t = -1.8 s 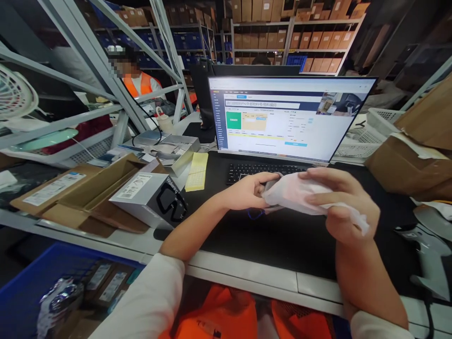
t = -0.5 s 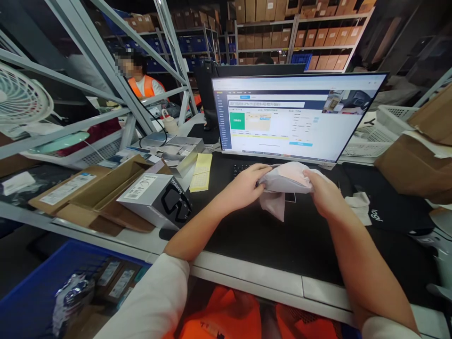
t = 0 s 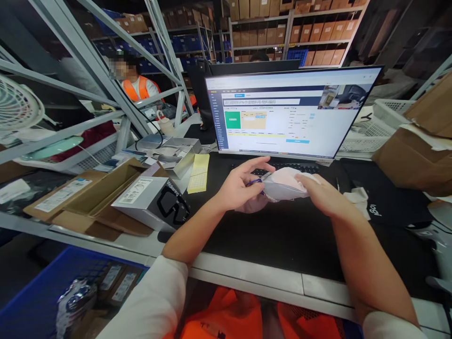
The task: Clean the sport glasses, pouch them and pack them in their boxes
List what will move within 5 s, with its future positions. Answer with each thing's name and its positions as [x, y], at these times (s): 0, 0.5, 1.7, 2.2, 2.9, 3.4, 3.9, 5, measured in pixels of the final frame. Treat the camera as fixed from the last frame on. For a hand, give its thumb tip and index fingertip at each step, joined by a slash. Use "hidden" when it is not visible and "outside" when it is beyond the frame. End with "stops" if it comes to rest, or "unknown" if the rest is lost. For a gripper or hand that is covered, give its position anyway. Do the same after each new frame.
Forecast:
grey drawstring pouch: [284, 185] [284, 183] [265, 204] [268, 191] [278, 203] [274, 204] [278, 201] [280, 206]
left hand: [268, 187]/[272, 161] [264, 176]/[263, 168] [279, 179]/[267, 190] [268, 189]/[262, 180] [278, 195]/[267, 188] [280, 194]/[268, 189] [286, 195]/[271, 184] [270, 191]/[266, 176]
right hand: [292, 176]/[289, 188] [293, 172]/[291, 187] [268, 194]/[275, 206] [284, 213]/[278, 175] [285, 200]/[288, 199] [281, 204]/[286, 220] [293, 200]/[295, 205] [310, 190]/[316, 197]

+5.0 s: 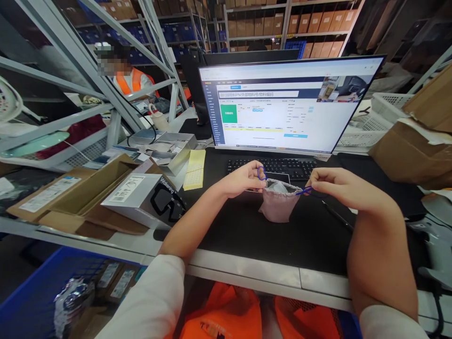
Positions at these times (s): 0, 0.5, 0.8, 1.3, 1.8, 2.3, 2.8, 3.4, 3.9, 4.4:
grey drawstring pouch: [278, 202] [278, 192] [265, 178] [243, 204] [235, 206] [243, 203] [245, 215] [255, 200] [238, 204] [248, 217]
left hand: [268, 187]/[263, 171] [238, 154]/[237, 137] [208, 137]/[197, 131] [230, 153]/[217, 146] [232, 158]/[219, 150] [222, 154]/[207, 146] [225, 153]/[208, 146] [213, 146]/[197, 141] [210, 148]/[196, 142] [319, 291]/[321, 317]
right hand: [308, 185]/[314, 192] [337, 169]/[338, 180] [336, 168]/[340, 179] [285, 184]/[283, 181] [247, 202]/[245, 201] [255, 192]/[249, 193] [252, 201]/[247, 203] [268, 184]/[256, 176] [269, 197]/[271, 203] [265, 220]/[267, 211]

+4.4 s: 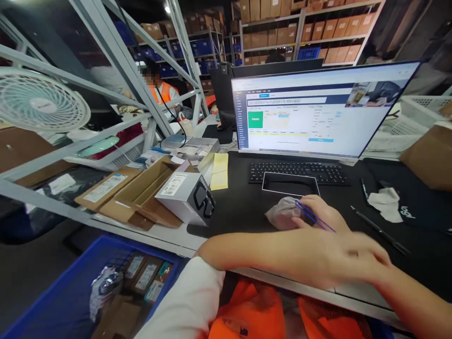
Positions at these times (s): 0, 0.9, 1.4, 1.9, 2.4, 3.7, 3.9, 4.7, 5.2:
grey drawstring pouch: [284, 214] [361, 198] [354, 193] [327, 229] [321, 228] [312, 221] [312, 220] [327, 223] [326, 224]
black glasses case: [290, 185] [291, 164] [302, 221] [291, 229] [306, 233] [315, 228] [316, 230] [338, 235] [337, 234]
left hand: [372, 279]/[377, 302] [284, 157]/[280, 161] [300, 242]/[291, 239] [288, 242]/[291, 212] [313, 250]/[304, 216] [293, 215]/[289, 219] [296, 217]/[292, 219] [328, 245]/[326, 225] [332, 238]/[325, 222]
right hand: [298, 218]/[298, 210] [402, 204]/[393, 199] [389, 207]/[389, 198] unknown

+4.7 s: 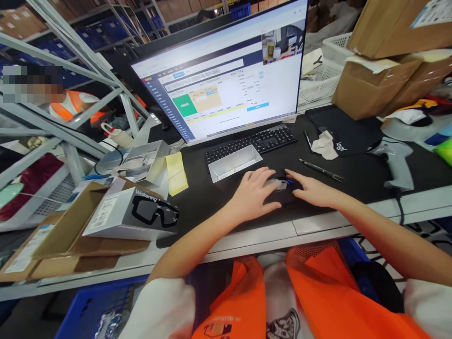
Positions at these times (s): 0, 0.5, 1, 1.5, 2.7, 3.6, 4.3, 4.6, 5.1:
grey drawstring pouch: [278, 185] [279, 186] [251, 191] hidden hidden hidden hidden hidden hidden
black glasses case: [282, 193] [284, 192] [257, 197] [255, 200] [257, 186] [259, 204] [276, 197] [276, 190] [253, 193]
left hand: [279, 204]/[276, 187] [282, 197]/[277, 185] [262, 209]/[257, 187] [261, 212]/[259, 189] [241, 189]/[242, 179] [258, 192]/[250, 206] [268, 211]/[264, 187] [274, 214]/[282, 192] [248, 217]/[248, 198]
right hand: [293, 191]/[284, 169] [301, 187]/[300, 190] [255, 185]/[265, 193] [259, 202]/[254, 198] [268, 196]/[258, 166] [265, 216]/[252, 193] [280, 185]/[287, 192] [283, 179]/[288, 186] [262, 172]/[268, 182]

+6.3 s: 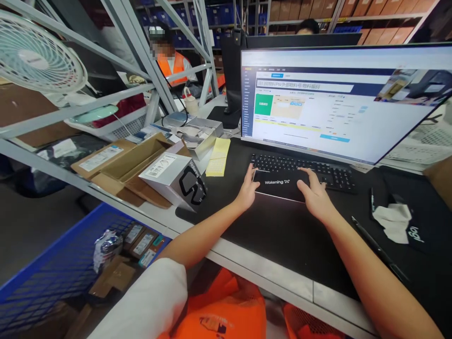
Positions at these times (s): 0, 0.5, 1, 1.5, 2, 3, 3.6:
black glasses case: [278, 183] [277, 198] [273, 203] [271, 202] [303, 174] [282, 187] [289, 198]
silver inner box tray: [278, 197] [276, 209] [269, 214] [268, 214] [286, 178] [277, 197] [284, 208]
silver box sleeve with glasses picture: [174, 181] [174, 181] [174, 181] [177, 182] [202, 174] [242, 162] [259, 172]
left hand: [257, 183]/[254, 164] [261, 181]/[263, 172] [254, 192]/[263, 182] [194, 185]/[172, 173] unknown
right hand: [299, 180]/[298, 169] [285, 203]/[287, 186] [274, 218]/[275, 191] [274, 218]/[273, 195] [294, 197]/[306, 171] [281, 203]/[286, 181] [274, 204]/[293, 175]

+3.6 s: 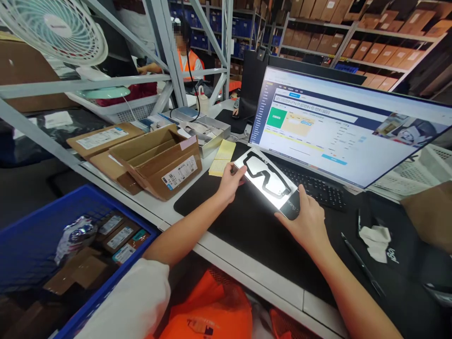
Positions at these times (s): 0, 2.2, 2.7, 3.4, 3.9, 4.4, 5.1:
silver box sleeve with glasses picture: [265, 179] [283, 202] [287, 214] [284, 215] [286, 215] [278, 204] [279, 206]
grey barcode scanner: hidden [391, 302] [425, 304] outside outside outside hidden
light grey cleaning cloth: [376, 241] [376, 241] [376, 241] [371, 233] [349, 234] stops
left hand: [245, 163]/[238, 165] [265, 204]/[267, 182] [267, 214]/[272, 186] [270, 226]/[272, 186] [268, 226]/[271, 192] [266, 215]/[266, 188] [265, 215]/[268, 191]
right hand: [276, 211]/[297, 186] [369, 317]/[357, 304] unknown

